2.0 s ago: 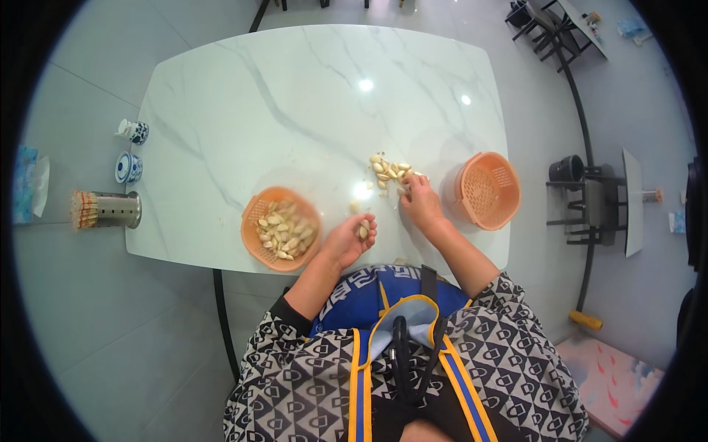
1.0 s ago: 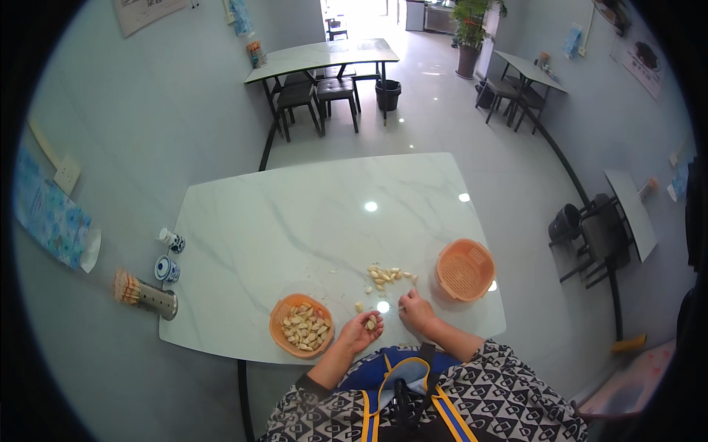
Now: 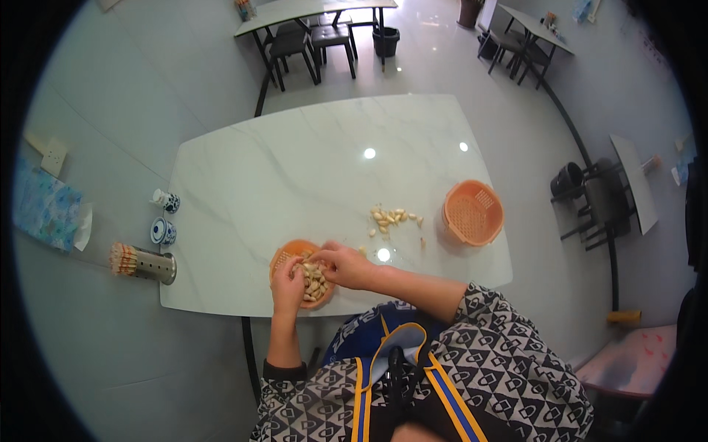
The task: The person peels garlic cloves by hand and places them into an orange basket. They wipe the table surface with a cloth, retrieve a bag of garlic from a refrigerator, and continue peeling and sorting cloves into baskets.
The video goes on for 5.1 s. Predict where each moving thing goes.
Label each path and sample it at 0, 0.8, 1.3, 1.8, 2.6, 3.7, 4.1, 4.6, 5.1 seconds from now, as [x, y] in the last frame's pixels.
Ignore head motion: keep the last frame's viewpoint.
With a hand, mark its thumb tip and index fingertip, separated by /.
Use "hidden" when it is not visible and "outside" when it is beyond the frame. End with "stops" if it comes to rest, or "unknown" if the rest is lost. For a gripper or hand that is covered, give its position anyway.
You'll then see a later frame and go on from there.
left hand: [298, 270]/[300, 261] [373, 225]/[376, 224] [374, 219]/[371, 217] [348, 245]/[362, 243] [369, 257]/[366, 254] [297, 279]/[296, 272] [329, 254]/[332, 247] [374, 215]/[377, 210] [375, 240]/[377, 232]
right hand: [326, 266]/[318, 259] [403, 224]/[402, 221] [407, 231]/[408, 224] [361, 262]/[356, 253] [386, 233]/[385, 232] [361, 236]/[360, 232] [394, 219]/[390, 214] [399, 227]/[401, 221] [391, 228]/[392, 222]

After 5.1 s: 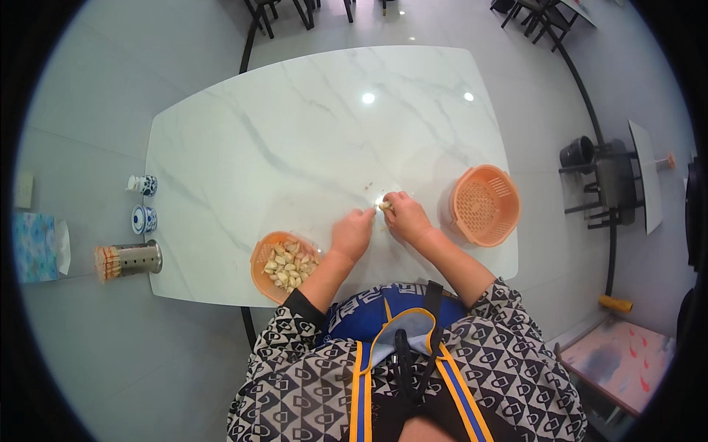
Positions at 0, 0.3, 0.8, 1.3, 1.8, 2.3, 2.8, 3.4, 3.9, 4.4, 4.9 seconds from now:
single garlic clove: hidden hidden hidden [420, 232] [426, 230] [412, 224] [356, 268] [386, 281] [397, 293] [500, 263] [509, 200]
left hand: [370, 222]/[372, 213] [375, 224]/[372, 218] [308, 248]/[302, 240] [263, 271]/[260, 265] [257, 273]/[255, 272] [260, 278]/[259, 272] [357, 267]/[362, 259] [379, 276]/[386, 277] [390, 286]/[392, 290] [448, 274]/[451, 263] [464, 268]/[463, 261]
right hand: [388, 209]/[390, 202] [385, 209]/[387, 205] [382, 205]/[383, 200] [351, 231]/[343, 225] [423, 231]/[427, 223] [416, 226]/[417, 220] [371, 268]/[370, 264] [393, 281]/[394, 284] [400, 292]/[400, 296] [494, 265]/[483, 267] [506, 202]/[502, 203]

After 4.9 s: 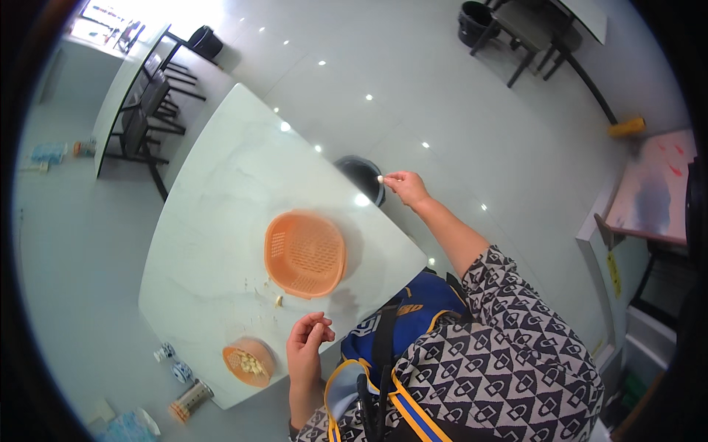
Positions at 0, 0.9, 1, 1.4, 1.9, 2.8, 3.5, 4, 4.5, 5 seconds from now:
orange basket of garlic cloves: [249, 361] [249, 361] [249, 361] [250, 363] [261, 343] [159, 331] [156, 336] [154, 358] stops
empty orange strainer basket: [305, 254] [305, 254] [305, 254] [305, 254] [305, 254] [305, 254] [305, 254] [305, 254] [285, 243] [299, 234]
left hand: [320, 326]/[321, 315] [285, 299]/[279, 296] [280, 321]/[275, 318] [238, 379]/[231, 375] [264, 365]/[263, 362] [167, 344]/[169, 341] [155, 344]/[159, 344] [196, 367]/[188, 362] [272, 378]/[265, 371] [266, 367]/[261, 358]
right hand: [386, 179]/[388, 179] [340, 316]/[339, 316] [326, 310]/[328, 308] [232, 367]/[233, 355] [304, 318]/[305, 318] [282, 313]/[275, 312] [307, 334]/[297, 331] [348, 264]/[360, 259] [322, 222]/[350, 198] [346, 188]/[351, 180]

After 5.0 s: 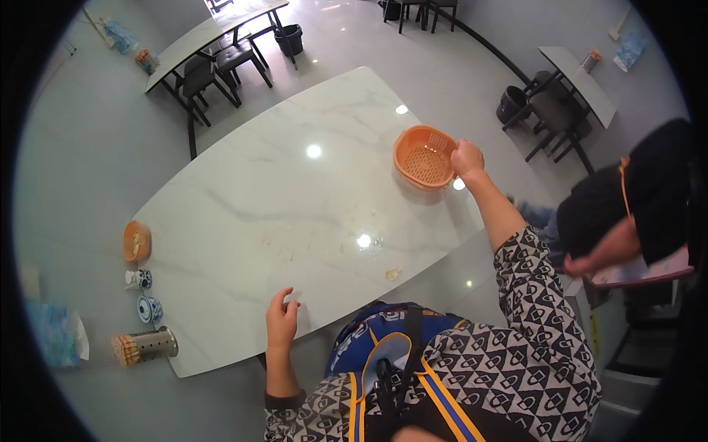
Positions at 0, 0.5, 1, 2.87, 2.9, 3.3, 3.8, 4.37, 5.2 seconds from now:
empty orange strainer basket: [427, 157] [355, 185] [332, 275] [395, 201] [397, 197] [388, 230] [337, 293] [338, 311] [300, 199]
empty orange strainer basket: hidden [358, 194] [333, 279] [309, 288] [309, 288] [300, 270] [320, 209] [314, 225] [291, 228]
clear plastic bowl: [420, 183] [420, 183] [420, 183] [420, 183] [391, 213] [387, 238] [331, 294] [326, 312] [320, 314]
clear plastic bowl: hidden [391, 154] [391, 154] [386, 209] [388, 206] [382, 233] [330, 293] [330, 311] [368, 208]
left hand: [292, 304]/[291, 290] [311, 222]/[313, 210] [287, 274]/[300, 259] [283, 299]/[292, 284] [283, 299]/[292, 284] [273, 281]/[286, 265] [297, 227]/[312, 216] [306, 252]/[309, 256] [287, 264]/[288, 242]
right hand: [457, 150]/[458, 150] [394, 169]/[390, 163] [362, 249]/[367, 238] [430, 186]/[433, 183] [429, 189]/[432, 187] [421, 218]/[427, 214] [369, 274]/[373, 268] [357, 283]/[365, 278] [395, 190]/[406, 181]

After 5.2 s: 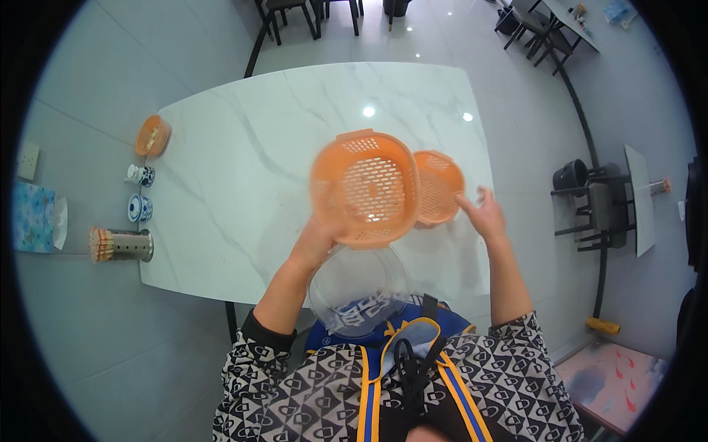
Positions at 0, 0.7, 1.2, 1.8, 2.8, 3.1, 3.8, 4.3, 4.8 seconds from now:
empty orange strainer basket: [365, 189] [397, 193] [402, 192] [405, 196] [425, 208] [428, 210] [412, 198] [428, 196] [479, 222]
clear plastic bowl: [358, 290] [371, 290] [375, 288] [372, 290] [367, 281] [370, 283] [364, 284] [366, 283] [346, 293]
left hand: [346, 225]/[353, 200] [376, 219]/[373, 179] [385, 213]/[381, 181] [387, 200]/[388, 197] [388, 207]/[387, 214] [390, 210]/[389, 214] [373, 205]/[376, 206] [386, 208]/[383, 200] [361, 255]/[372, 237]
right hand: [467, 196]/[479, 193] [392, 193]/[393, 187] [395, 192]/[395, 183] [401, 191]/[405, 189] [399, 214]/[403, 209] [398, 208]/[402, 205] [421, 175]/[417, 173] [447, 213]/[434, 193] [486, 232]/[480, 212]

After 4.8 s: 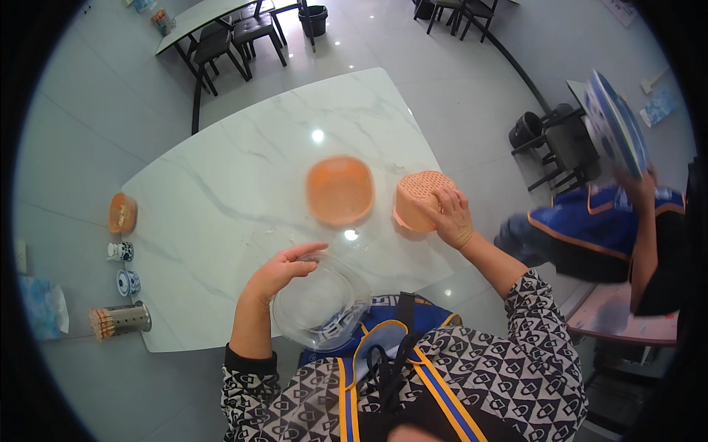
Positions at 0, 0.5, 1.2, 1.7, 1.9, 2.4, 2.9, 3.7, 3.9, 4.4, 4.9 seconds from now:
empty orange strainer basket: [341, 191] [341, 191] [341, 191] [341, 191] [341, 191] [350, 196] [334, 156] [304, 154] hidden hidden hidden
empty orange strainer basket: [426, 201] [430, 196] [340, 235] [311, 301] [285, 305] [200, 215] [205, 192] [215, 186] hidden hidden hidden
clear plastic bowl: [320, 304] [313, 306] [309, 270] [321, 303] [302, 303] [217, 219] [219, 197] hidden hidden hidden hidden
clear plastic bowl: [341, 200] [341, 200] [341, 200] [341, 200] [341, 200] [352, 207] [340, 167] hidden hidden hidden hidden
left hand: [315, 266]/[324, 247] [305, 273]/[316, 259] [271, 237]/[276, 228] [284, 293]/[293, 280] [279, 308]/[270, 283] [202, 229]/[204, 230] [200, 219]/[205, 220] [311, 254]/[311, 232] [379, 225]/[374, 213] [468, 200]/[472, 186] [564, 273]/[569, 269]
right hand: [439, 209]/[425, 191] [441, 209]/[428, 191] [374, 224]/[360, 213] [345, 283]/[333, 252] [328, 274]/[329, 252] [374, 197]/[370, 197] [356, 160]/[358, 166] [443, 303]/[443, 291] [461, 315]/[461, 304] [497, 332]/[499, 329] [413, 358]/[409, 363]

